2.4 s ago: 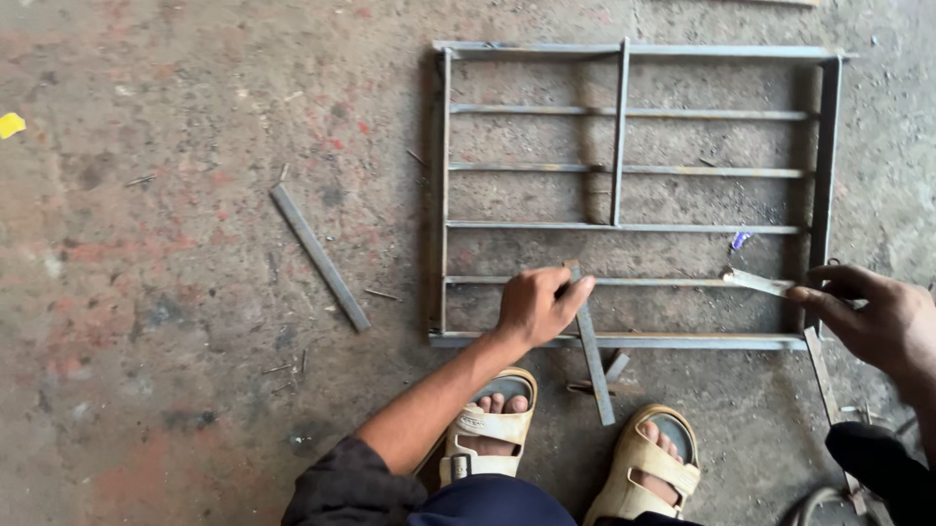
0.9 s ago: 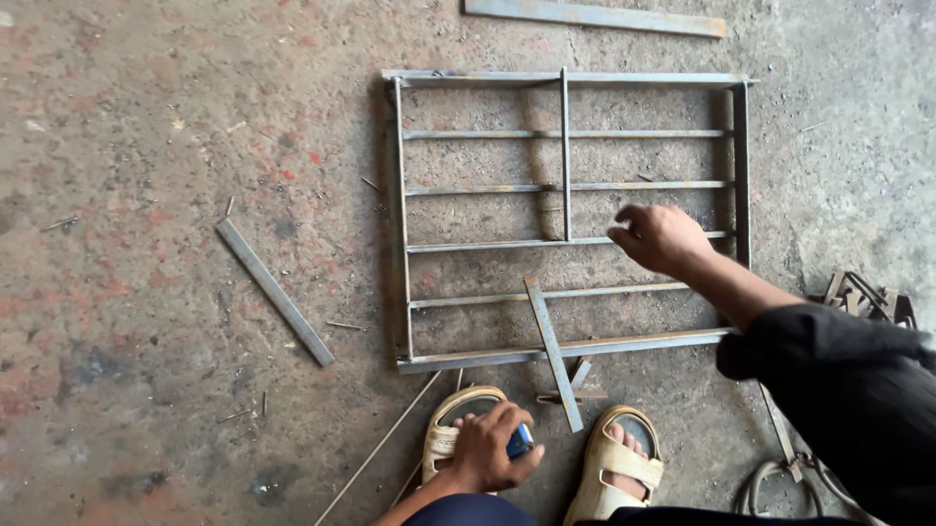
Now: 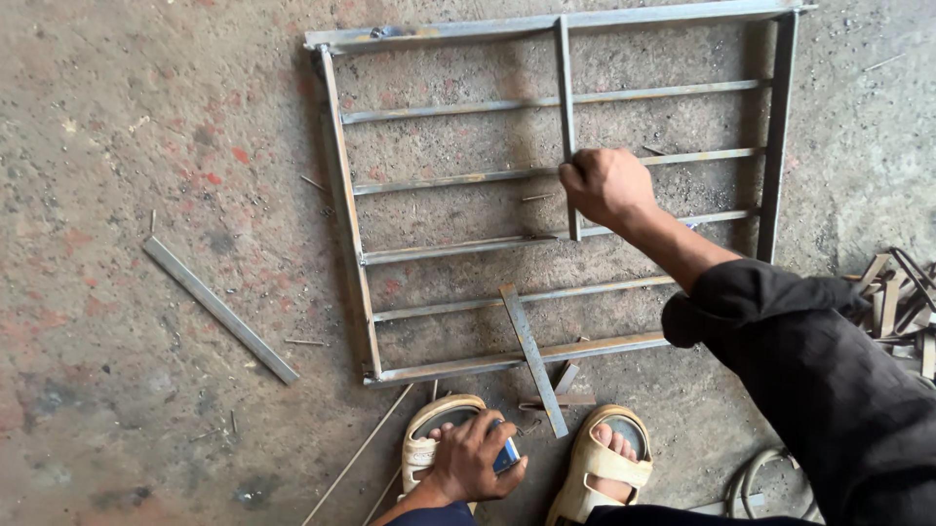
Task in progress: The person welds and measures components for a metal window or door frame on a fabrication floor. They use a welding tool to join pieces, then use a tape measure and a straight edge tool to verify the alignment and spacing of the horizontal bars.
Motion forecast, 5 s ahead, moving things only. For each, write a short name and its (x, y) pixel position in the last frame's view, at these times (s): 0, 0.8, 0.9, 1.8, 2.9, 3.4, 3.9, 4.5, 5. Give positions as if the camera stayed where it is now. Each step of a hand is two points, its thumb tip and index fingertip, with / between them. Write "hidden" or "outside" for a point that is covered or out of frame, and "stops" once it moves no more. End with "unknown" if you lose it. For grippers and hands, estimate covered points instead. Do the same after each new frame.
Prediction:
blue and white tape measure: (503, 453) (510, 449) (508, 448) (507, 445) (509, 449) (574, 336) (550, 320) (449, 366) (468, 342)
left hand: (522, 459)/(510, 428) (528, 457)/(516, 426) (527, 454)/(514, 423) (527, 454)/(515, 424) (528, 452)/(516, 423) (561, 308)/(570, 297) (467, 296)/(475, 283) (308, 80)/(308, 96) (364, 319)/(368, 313)
right hand: (566, 166)/(573, 186) (555, 167)/(564, 186) (559, 172)/(570, 194) (553, 166)/(567, 187) (561, 164)/(600, 182) (581, 331)/(593, 245) (529, 369)/(546, 277) (440, 339)/(430, 340) (457, 310)/(451, 320)

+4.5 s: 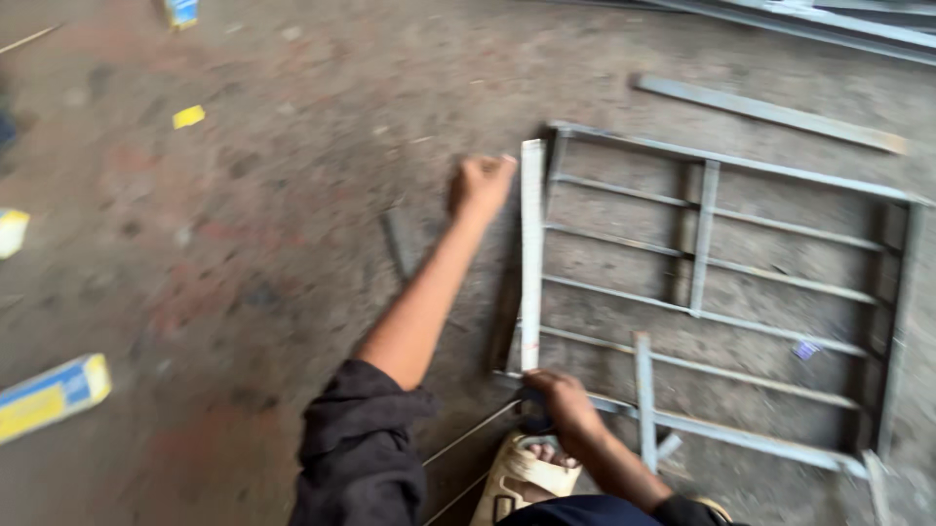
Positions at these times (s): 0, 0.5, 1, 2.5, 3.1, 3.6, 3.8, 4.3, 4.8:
blue and white tape measure: (534, 405) (545, 400) (514, 398) (495, 372) (487, 373) (779, 355) (768, 301) (690, 265) (680, 268)
short flat steel bar: (703, 237) (703, 237) (703, 237) (703, 237) (703, 237) (703, 237) (703, 237) (674, 247) (669, 245)
left hand: (511, 164)/(500, 175) (486, 333)/(487, 332) (423, 351)/(420, 351) (420, 345)/(415, 347) (412, 343)/(404, 342) (595, 329)/(585, 326) (623, 365)/(612, 349) (687, 377)/(677, 366) (679, 368)/(645, 332)
right hand: (534, 377)/(522, 378) (543, 367)/(535, 375) (511, 364)/(503, 371) (497, 343)/(494, 345) (488, 342)/(481, 351) (774, 307)/(762, 315) (749, 261)/(755, 270) (669, 237)/(687, 233) (669, 235)/(681, 247)

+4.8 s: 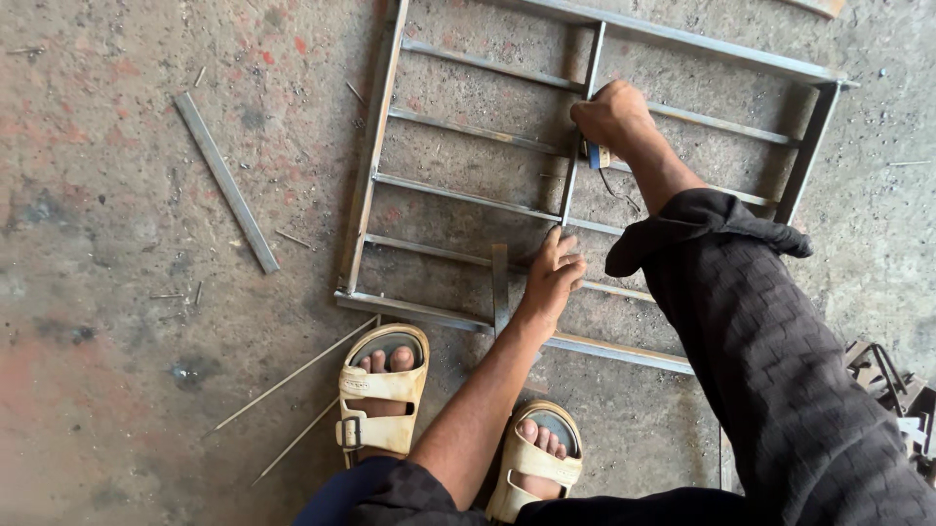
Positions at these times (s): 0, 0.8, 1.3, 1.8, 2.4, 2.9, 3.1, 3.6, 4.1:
blue and white tape measure: (598, 153) (598, 154) (598, 154) (588, 158) (568, 198) (586, 179) (624, 163) (513, 157) (413, 151)
short flat steel bar: (582, 124) (586, 122) (587, 124) (585, 124) (577, 127) (561, 139) (560, 145) (569, 122) (581, 111)
left hand: (581, 262)/(556, 227) (579, 269)/(565, 219) (576, 271)/(562, 221) (571, 270)/(562, 220) (566, 276)/(553, 220) (560, 279)/(553, 223) (566, 250)/(555, 231) (537, 242)/(515, 223) (528, 128)/(500, 134)
right hand: (586, 113)/(601, 128) (591, 111)/(605, 127) (591, 114)/(603, 126) (588, 115)/(598, 129) (563, 157)/(598, 131) (581, 188)/(592, 171) (628, 138)/(609, 151) (564, 158)/(590, 166) (574, 141)/(578, 165)

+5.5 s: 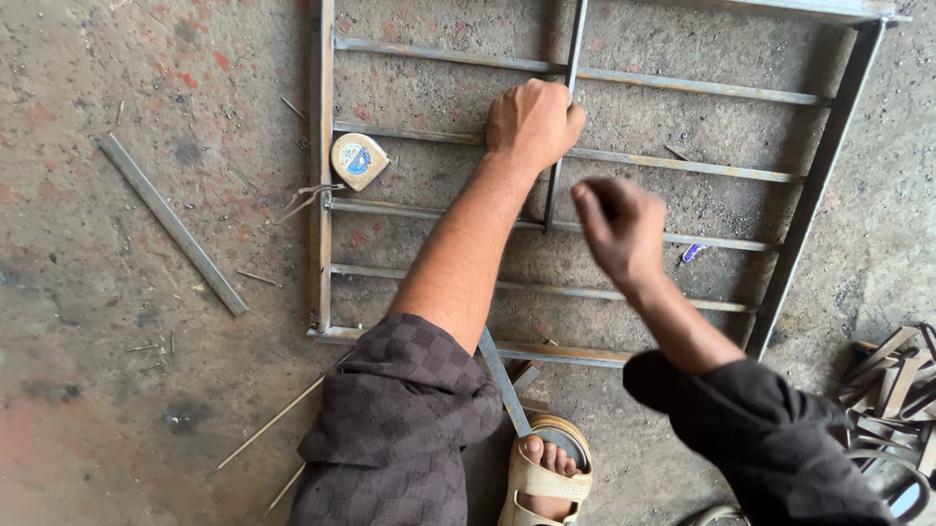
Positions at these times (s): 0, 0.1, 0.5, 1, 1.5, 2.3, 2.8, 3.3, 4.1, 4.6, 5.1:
blue and white tape measure: (358, 159) (358, 159) (381, 162) (411, 166) (443, 171) (537, 415) (527, 389) (514, 370) (510, 364) (510, 366) (706, 291)
short flat steel bar: (566, 105) (562, 105) (562, 146) stops
left hand: (568, 105)/(556, 120) (572, 103)/(553, 118) (429, 167)/(427, 134) (416, 158)/(410, 118) (462, 183)/(433, 142) (515, 149)/(512, 145) (511, 175)/(496, 166) (529, 195)/(516, 199) stops
right hand: (573, 192)/(576, 188) (553, 224)/(557, 220) (536, 248)/(539, 239) (540, 243)/(543, 228) (520, 261)/(547, 206) (522, 404)/(525, 361) (520, 375)/(519, 374) (507, 354)/(509, 349) (502, 349)/(503, 348) (503, 352)/(503, 351) (694, 308)/(702, 285)

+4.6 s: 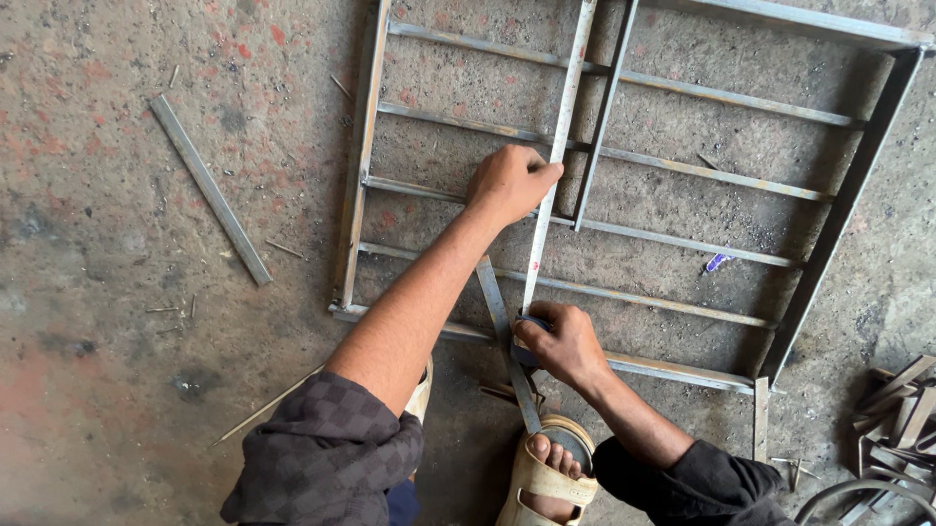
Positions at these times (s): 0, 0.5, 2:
blue and white tape measure: (529, 339) (738, 280) (663, 235)
right hand: (523, 326)/(522, 327) (722, 298)/(732, 276) (654, 240)/(665, 236)

